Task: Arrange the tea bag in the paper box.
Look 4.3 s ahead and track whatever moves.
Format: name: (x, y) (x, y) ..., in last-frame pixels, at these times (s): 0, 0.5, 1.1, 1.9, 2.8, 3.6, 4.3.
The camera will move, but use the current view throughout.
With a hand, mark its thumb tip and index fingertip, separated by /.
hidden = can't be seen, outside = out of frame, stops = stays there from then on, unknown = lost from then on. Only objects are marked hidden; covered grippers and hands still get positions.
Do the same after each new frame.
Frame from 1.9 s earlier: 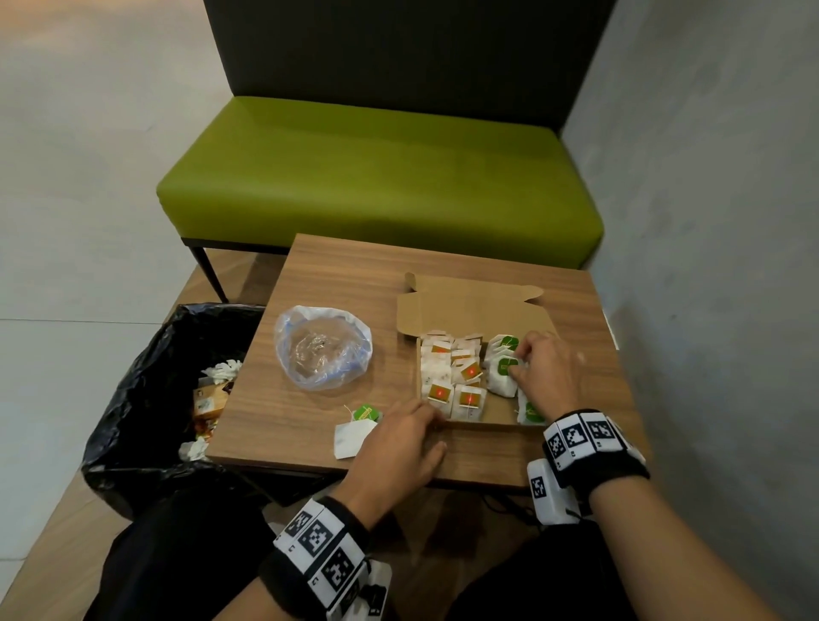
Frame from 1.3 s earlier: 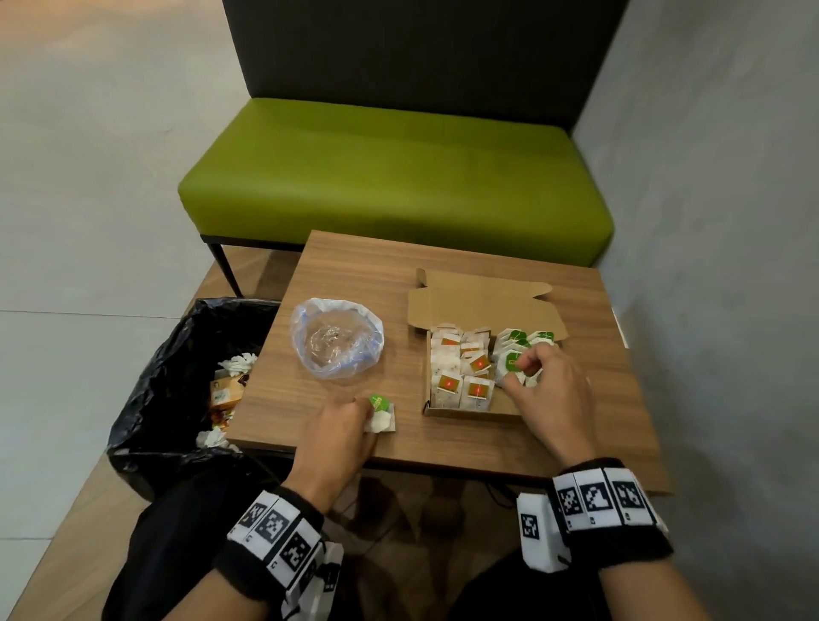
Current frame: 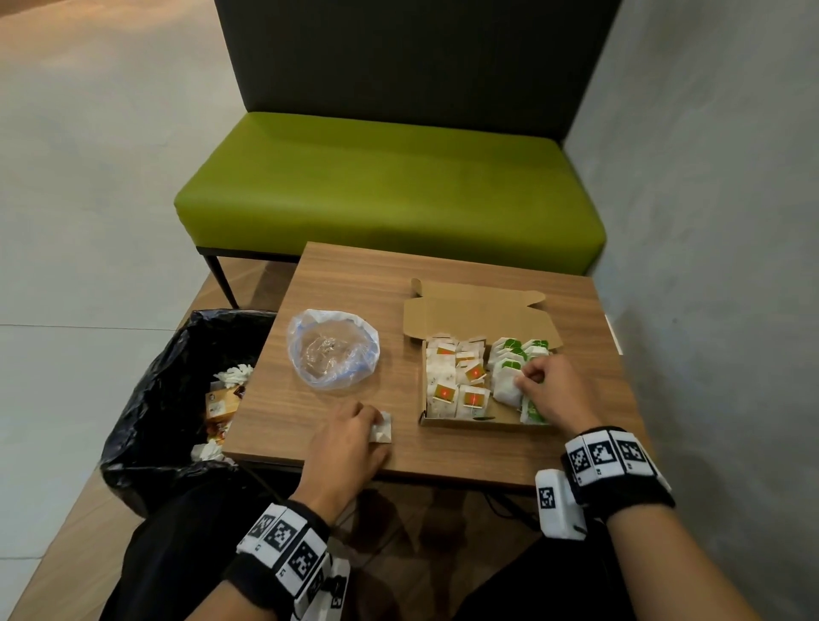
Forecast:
white tea bag with green tag and string: (380, 429) (470, 402) (441, 393) (399, 386) (427, 451) (431, 476) (448, 459)
left hand: (393, 441)/(386, 414) (477, 406)/(477, 387) (436, 377)/(443, 373) (392, 366)/(398, 368) (424, 442)/(430, 433) (430, 465)/(426, 451) (441, 448)/(450, 443)
right hand: (516, 375)/(516, 377) (480, 402)/(477, 398) (420, 474)/(413, 468) (417, 491)/(428, 466) (432, 425)/(431, 397) (429, 445)/(424, 428) (458, 438)/(457, 432)

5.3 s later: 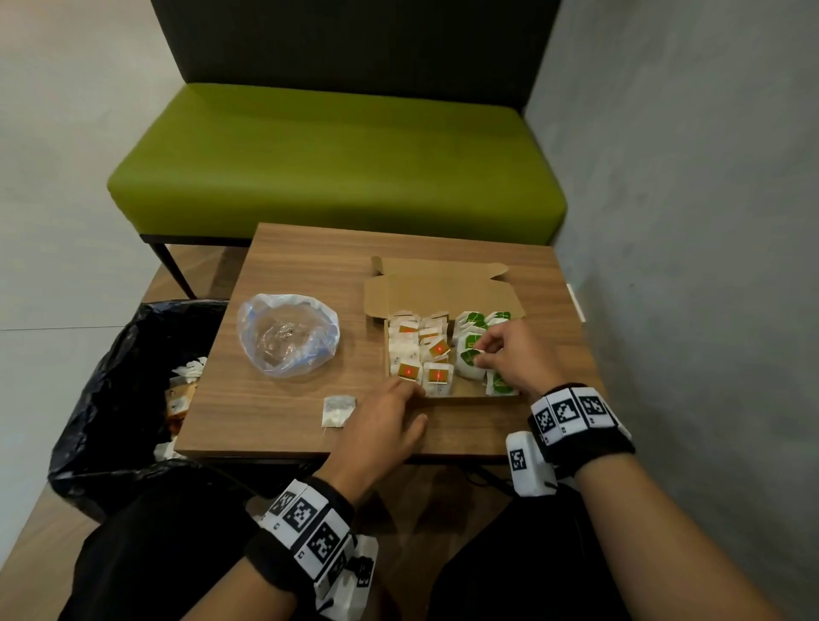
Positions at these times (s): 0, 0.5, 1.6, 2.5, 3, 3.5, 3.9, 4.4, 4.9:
white tea bag: (338, 411) (351, 409) (409, 399) (472, 368) stops
clear plastic bag: (289, 334) (289, 334) (289, 334) (289, 334) (289, 334) (289, 334) (299, 334) (356, 376) (386, 395)
left hand: (429, 410)/(430, 383) (370, 409)/(366, 386) (398, 394)/(404, 396) (418, 412)/(423, 390) (419, 411)/(424, 394) (418, 409)/(423, 394) (275, 334)/(260, 311) (337, 410)/(339, 354) (367, 449)/(377, 371)
right hand: (471, 358)/(473, 350) (473, 351)/(476, 338) (413, 390)/(413, 375) (480, 352)/(484, 342) (468, 369)/(459, 366) (461, 376)/(448, 371) (472, 373)/(465, 355) (389, 365)/(405, 335) (413, 378)/(416, 379)

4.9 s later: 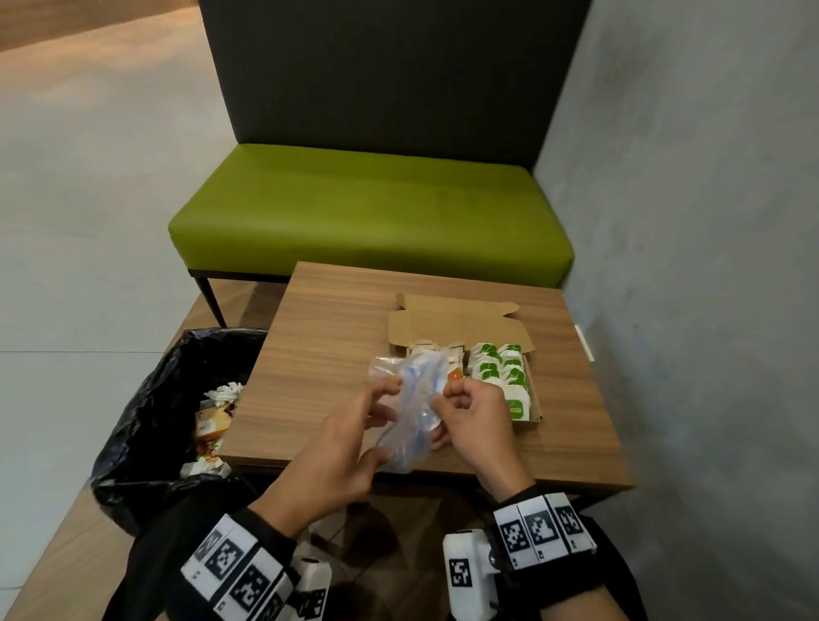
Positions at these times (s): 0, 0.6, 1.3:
clear plastic bag: (409, 410) (364, 404) (165, 398)
left hand: (393, 454)/(406, 382) (363, 416)/(360, 387) (198, 431)/(174, 405)
right hand: (434, 395)/(436, 396) (405, 403)/(392, 399) (435, 419)/(426, 413)

